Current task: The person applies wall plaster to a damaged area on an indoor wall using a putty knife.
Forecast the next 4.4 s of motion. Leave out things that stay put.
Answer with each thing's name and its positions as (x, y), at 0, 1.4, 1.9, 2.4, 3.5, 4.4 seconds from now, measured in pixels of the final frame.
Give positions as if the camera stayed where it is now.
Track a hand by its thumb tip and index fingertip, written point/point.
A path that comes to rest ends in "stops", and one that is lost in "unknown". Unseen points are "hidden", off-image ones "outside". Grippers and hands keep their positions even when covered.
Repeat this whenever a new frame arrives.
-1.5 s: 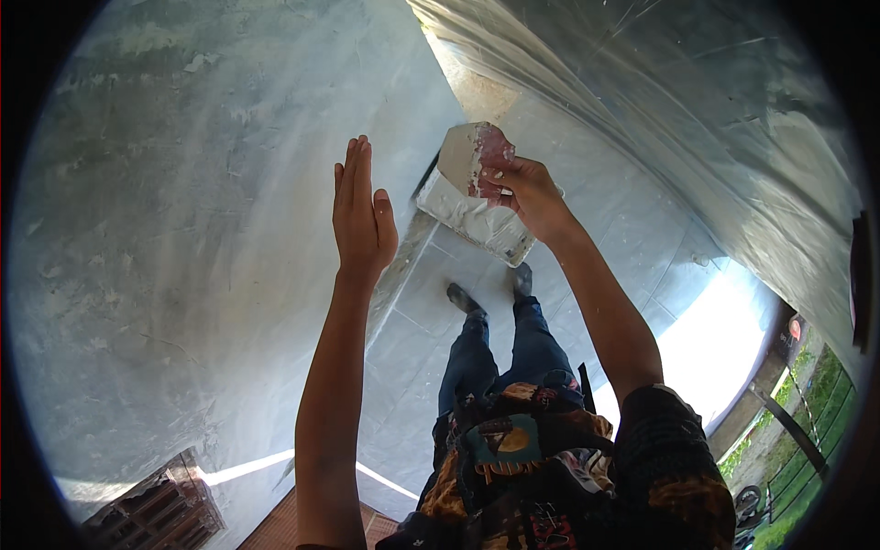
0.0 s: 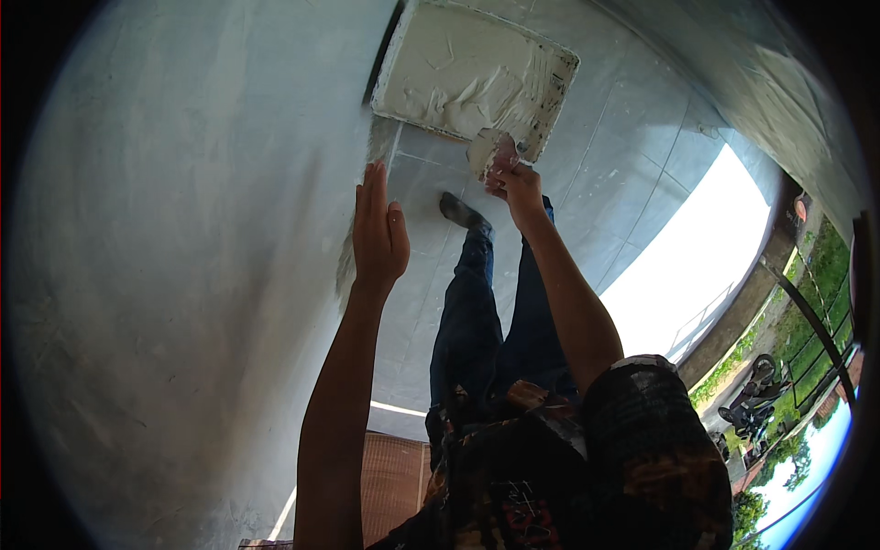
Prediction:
pink plaster-coated putty scraper: (491, 155) (505, 171) (479, 126) (469, 121) (490, 136) hidden
left hand: (391, 206)/(383, 166) (403, 217)/(392, 179) (412, 222)/(398, 186) (412, 224)/(398, 188) (391, 226)/(361, 178) unknown
right hand: (491, 172)/(486, 172) (518, 187)/(518, 185) (490, 129)/(487, 127) (485, 125)/(474, 117) (500, 133)/(482, 127) unknown

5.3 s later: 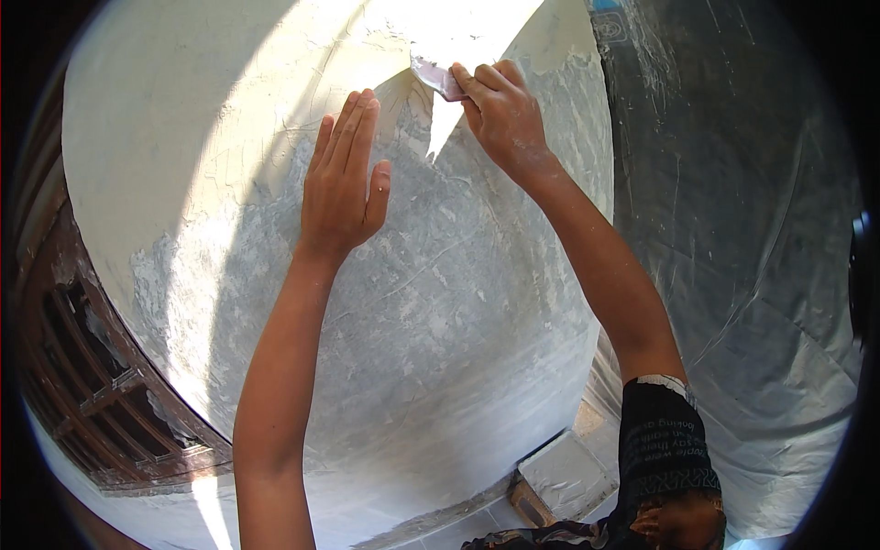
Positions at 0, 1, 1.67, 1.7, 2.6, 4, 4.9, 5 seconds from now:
pink plaster-coated putty scraper: (439, 71) (431, 76) (432, 149) (432, 141) (420, 167) (400, 172) (410, 179) (416, 113)
left hand: (377, 160)/(380, 101) (375, 162)/(376, 100) (360, 157)/(360, 100) unknown
right hand: (464, 96)/(456, 69) (457, 103)/(447, 79) (461, 153)/(450, 127) (460, 153)/(448, 126) (449, 171)/(439, 145) (435, 174)/(419, 143) (445, 176)/(431, 144) (447, 136)/(437, 102)

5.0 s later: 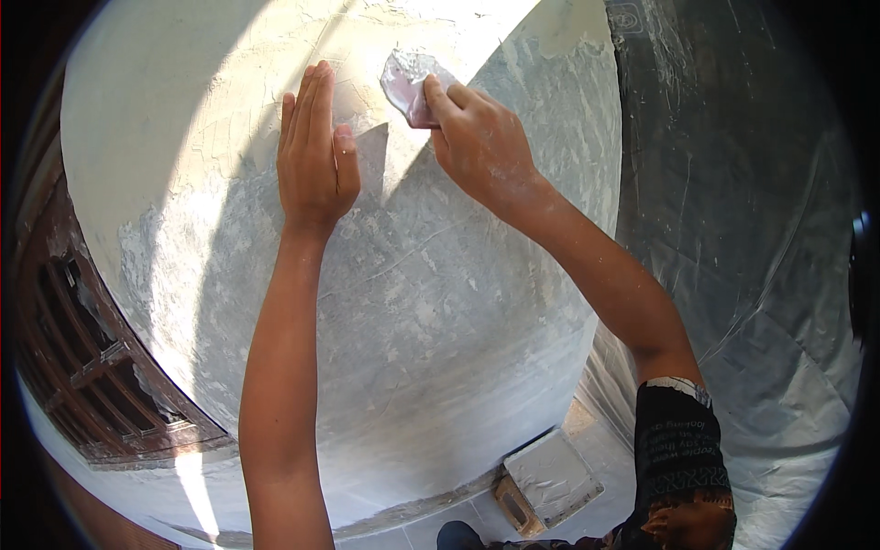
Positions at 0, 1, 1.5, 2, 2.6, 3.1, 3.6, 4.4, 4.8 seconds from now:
pink plaster-coated putty scraper: (413, 88) (428, 36) (430, 46) (426, 75) (387, 131) (379, 148) (380, 155) (425, 101) (434, 51)
left hand: (335, 127)/(330, 68) (330, 125)/(324, 66) (334, 126)/(329, 65) (338, 126)/(334, 67) (305, 144)/(308, 84) unknown
right hand: (445, 114)/(435, 77) (454, 74)/(450, 41) (453, 83)/(451, 52) (446, 103)/(445, 70) (419, 151)/(420, 119) (408, 167)/(404, 129) (414, 165)/(410, 131) (448, 133)/(448, 104) (450, 89)/(451, 67)

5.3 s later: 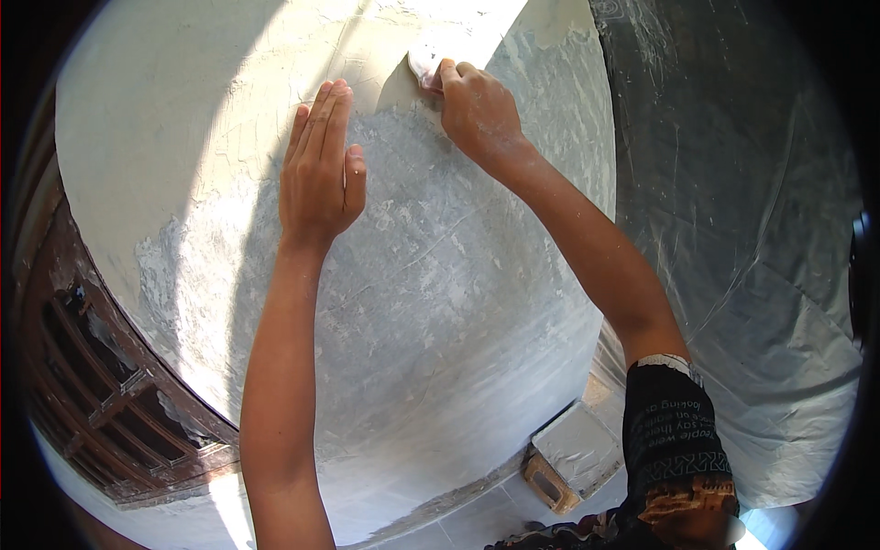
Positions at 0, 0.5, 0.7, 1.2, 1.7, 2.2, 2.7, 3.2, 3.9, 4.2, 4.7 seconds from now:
pink plaster-coated putty scraper: (428, 65) (406, 98) (410, 90) (407, 62) (423, 42) (430, 40) (436, 54) (440, 49) (412, 86) (403, 85) (384, 107)
right hand: (446, 96)/(445, 73) (435, 119)/(432, 90) (434, 117)/(431, 83) (429, 99)/(423, 64) (438, 74)/(436, 46) (449, 78)/(445, 57) (453, 84)/(453, 65) (458, 81)/(456, 56) (434, 117)/(427, 82) (431, 106)/(427, 81) (418, 121)/(410, 96)

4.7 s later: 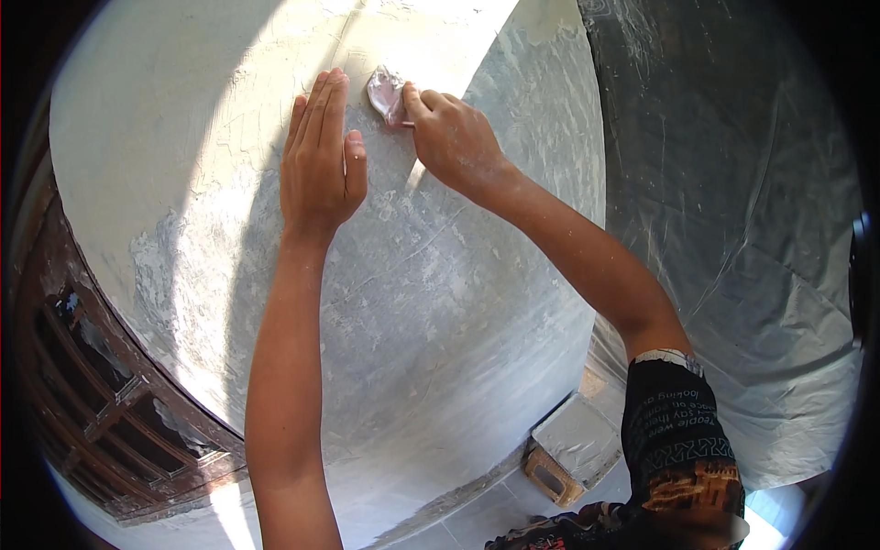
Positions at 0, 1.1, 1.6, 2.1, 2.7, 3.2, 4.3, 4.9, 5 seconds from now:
pink plaster-coated putty scraper: (389, 98) (427, 68) (428, 45) (434, 47) (438, 56) (426, 63) (597, 376) (563, 470) (555, 471)
right hand: (423, 112)/(414, 87) (444, 101)/(440, 70) (442, 83)/(437, 53) (451, 83)/(445, 51) (451, 89)/(450, 71) (445, 96)/(439, 75) (603, 379)/(596, 379) (565, 476)/(563, 474) (558, 480)/(553, 477)

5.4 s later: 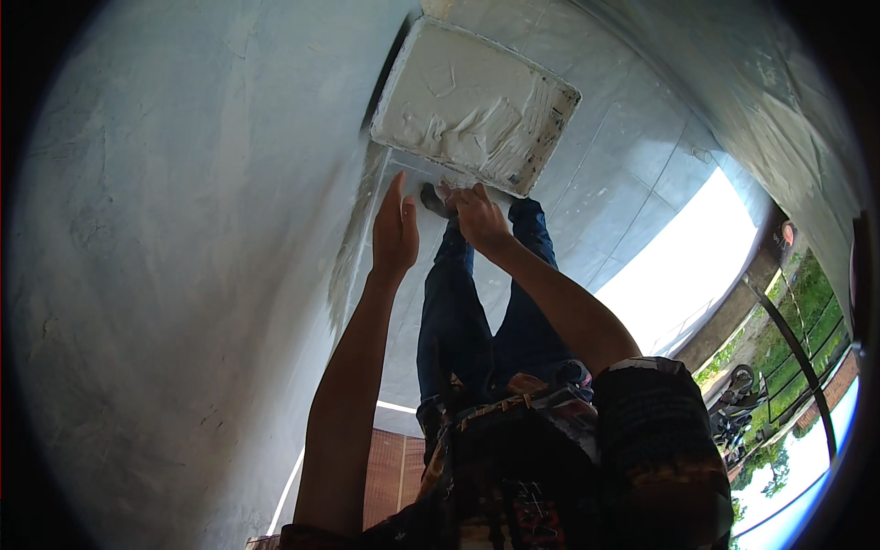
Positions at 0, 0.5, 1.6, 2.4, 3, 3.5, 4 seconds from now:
pink plaster-coated putty scraper: (448, 194) (459, 208) (471, 163) (464, 163) (474, 153) (459, 110) hidden
right hand: (459, 213)/(448, 206) (471, 220)/(465, 212) (481, 157)/(477, 154) (479, 161)/(477, 159) (476, 148)/(473, 144) (483, 105)/(463, 97) unknown

